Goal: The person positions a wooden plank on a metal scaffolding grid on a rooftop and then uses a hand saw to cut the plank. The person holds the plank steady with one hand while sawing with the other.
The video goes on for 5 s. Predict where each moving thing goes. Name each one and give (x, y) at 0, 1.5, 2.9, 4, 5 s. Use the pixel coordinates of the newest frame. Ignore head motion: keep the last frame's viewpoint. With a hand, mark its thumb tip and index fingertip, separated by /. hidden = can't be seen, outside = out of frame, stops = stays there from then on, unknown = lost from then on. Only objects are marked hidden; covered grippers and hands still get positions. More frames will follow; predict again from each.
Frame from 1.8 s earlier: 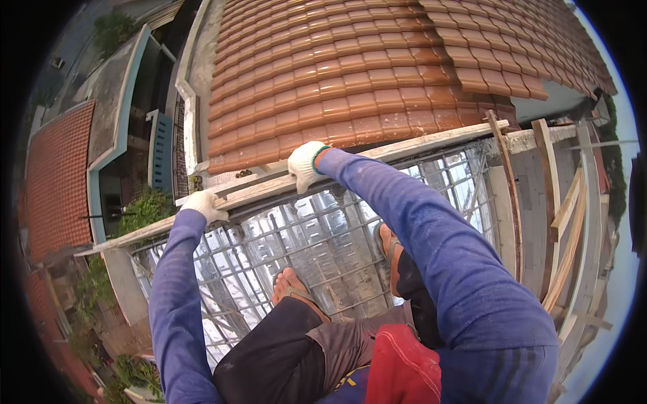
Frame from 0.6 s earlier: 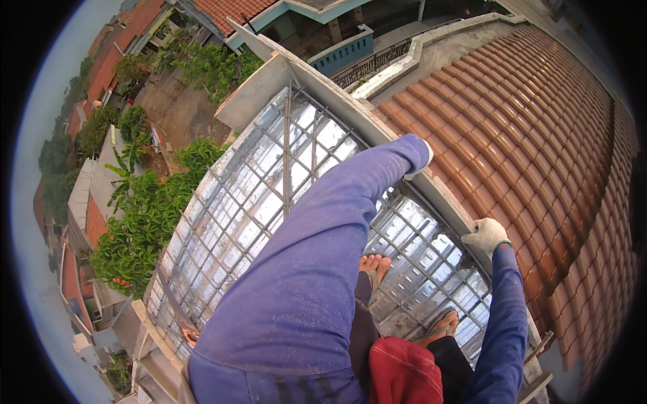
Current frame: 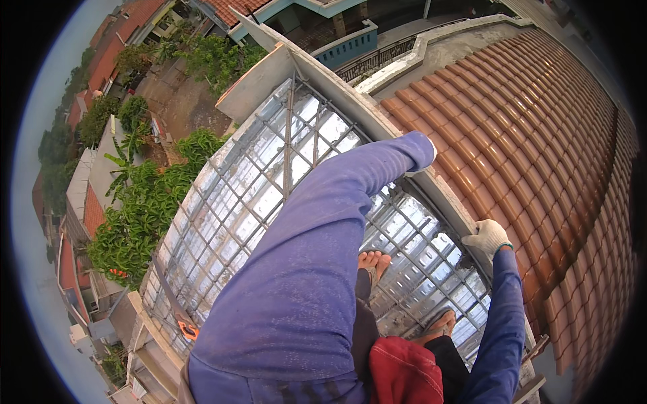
long wooden plank: (427, 182) (446, 211) (426, 183) (441, 159) outside
left hand: (409, 168)/(418, 159) (389, 163)/(397, 150) (407, 168)/(416, 162) (433, 137)/(440, 134) (542, 49)/(538, 40)
right hand: (466, 242)/(472, 232) (451, 237)/(458, 223) (466, 245)/(472, 237) (487, 219)/(496, 218) (580, 198)/(591, 197)

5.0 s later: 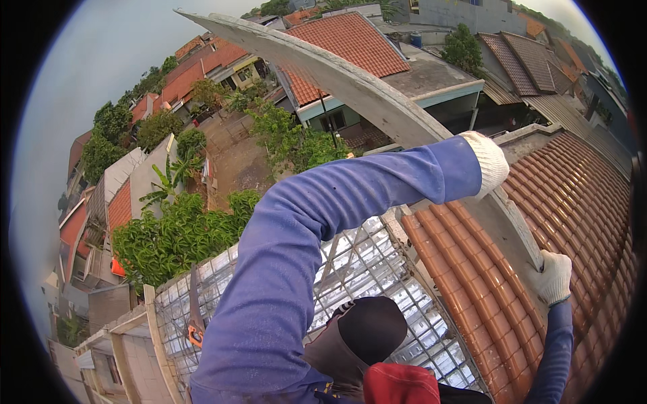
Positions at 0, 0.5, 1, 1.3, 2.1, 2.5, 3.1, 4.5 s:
long wooden plank: (440, 134) (319, 225) (223, 341) (206, 370) (175, 348) (176, 361) (195, 365) (283, 335)
left hand: (473, 184)/(476, 178) (463, 293)/(465, 282) outside outside outside outside outside outside
right hand: (529, 268)/(541, 266) (582, 318)/(585, 261) unknown

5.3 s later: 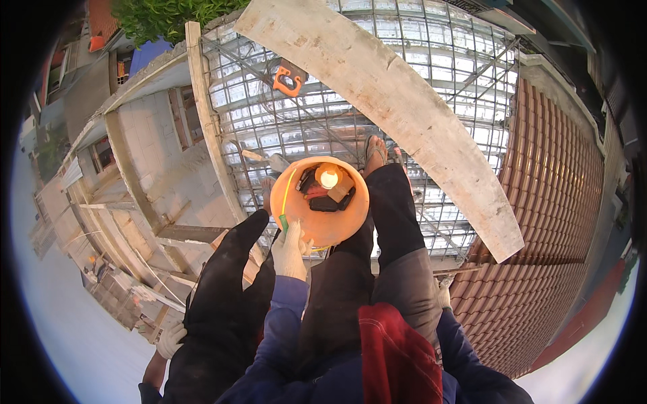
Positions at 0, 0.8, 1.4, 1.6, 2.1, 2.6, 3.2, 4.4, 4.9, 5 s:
long wooden plank: (394, 96) (394, 96) (394, 96) (394, 96) (394, 96) (394, 96) (394, 96) (413, 110) (387, 75) (366, 61)
orange plastic bucket: (319, 200) (320, 115) (425, 160) (420, 188) (371, 239) (359, 224) (372, 208) (362, 209) stops
black marker pen: hidden hidden hidden hidden hidden hidden hidden (389, 141) (369, 131) hidden
left hand: (293, 221)/(301, 229) (326, 149)/(321, 160) (391, 227)/(387, 193) (286, 180)/(283, 160) (183, 116)/(188, 107) (169, 92)/(170, 92) (255, 52)/(247, 61) (245, 23)/(256, 23) (266, 21)/(275, 18) (266, 17)/(277, 14)
right hand: (432, 282)/(429, 286) (439, 218)/(435, 222) (448, 207)/(430, 214) (434, 237)/(418, 245) (405, 283)/(391, 292) (370, 261)/(366, 267) (374, 201)/(372, 204) (394, 128)/(389, 129) (384, 121)/(382, 117) (340, 104)/(345, 102)

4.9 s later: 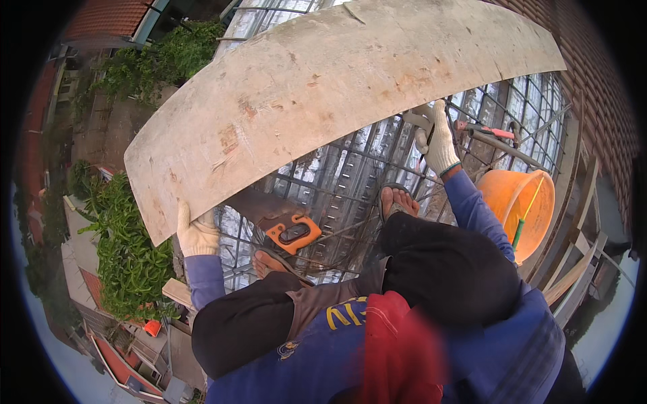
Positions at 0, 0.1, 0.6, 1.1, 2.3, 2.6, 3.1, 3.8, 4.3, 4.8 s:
long wooden plank: (349, 71) (315, 85) (335, 51) (356, 41) (415, 50) (415, 50) (415, 50) (409, 58) (397, 59) (397, 59)
hand saw with orange handle: (268, 212) (268, 212) (261, 206) (412, 241) (382, 97) (380, 92) (375, 89) (374, 94) (381, 85) (382, 83)
left hand: (182, 202)/(187, 187) (173, 199)/(180, 182) (152, 180)/(160, 165) (163, 170)/(171, 157) (290, 120)/(271, 104) (354, 80)/(332, 74) (356, 85)/(338, 73) (351, 89)/(330, 70) (363, 96)/(349, 48) (365, 98)/(350, 50)
right hand: (425, 106)/(413, 109) (369, 158)/(366, 150) (318, 244)/(308, 237) (474, 240)/(475, 216) (413, 153)/(399, 159) (411, 158)/(396, 167) (409, 154)/(399, 165) (407, 156)/(402, 168) (408, 157)/(403, 169) (404, 166)/(404, 181)

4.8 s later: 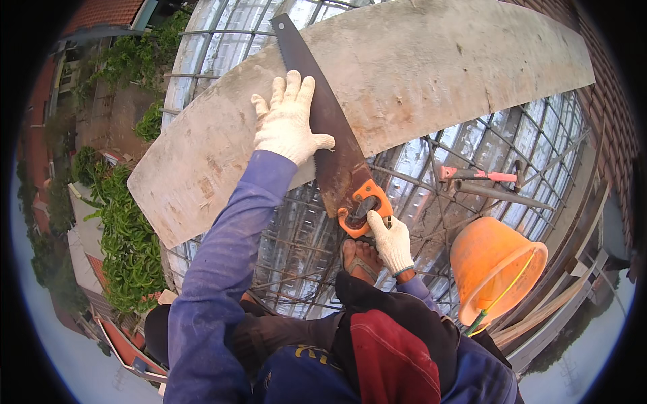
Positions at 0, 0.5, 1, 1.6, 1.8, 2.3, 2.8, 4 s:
black marker pen: hidden hidden (417, 220) (351, 57) (327, 32) (372, 110) (483, 267) hidden
left hand: (325, 141)/(307, 80) (327, 140)/(307, 79) (325, 141)/(305, 80) (326, 141)/(306, 79) (328, 140)/(308, 80) (328, 138)/(309, 76) (321, 143)/(302, 77) (258, 60)/(238, 62)
right hand: (371, 215)/(374, 225) (374, 213)/(379, 223) (417, 194)/(408, 205) (335, 55)/(329, 50) (312, 30)/(311, 25) (355, 107)/(352, 104) (473, 251)/(473, 237) (380, 211)/(386, 200)

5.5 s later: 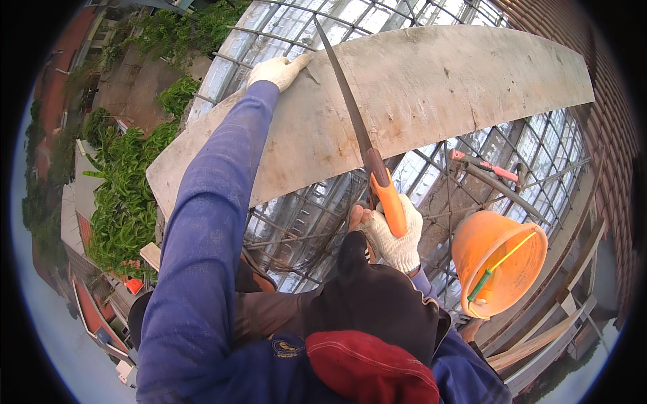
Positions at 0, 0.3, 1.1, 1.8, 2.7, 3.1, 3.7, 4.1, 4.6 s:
long wooden plank: (374, 96) (370, 98) (359, 108) (355, 104) (347, 101) (348, 107) (352, 103) (359, 99) (323, 117)
hand saw with orange handle: (366, 146) (370, 143) (357, 156) (342, 114) (339, 109) (347, 122) (330, 104) (327, 87) (321, 82)
left hand: (309, 58)/(286, 64) (301, 51)/(282, 62) (305, 53)/(284, 68) (306, 56)/(286, 72) (304, 58)/(285, 73) (309, 56)/(290, 72) (307, 58)/(287, 73) (294, 55)/(285, 67) (294, 58)/(292, 67)
right hand: (371, 210)/(381, 205) (373, 210)/(385, 203) (369, 233)/(377, 221) (351, 182)/(360, 178) (366, 188)/(370, 182) (365, 184)/(371, 174) (348, 167)/(354, 164) (345, 154)/(352, 151) (341, 131)/(344, 135)

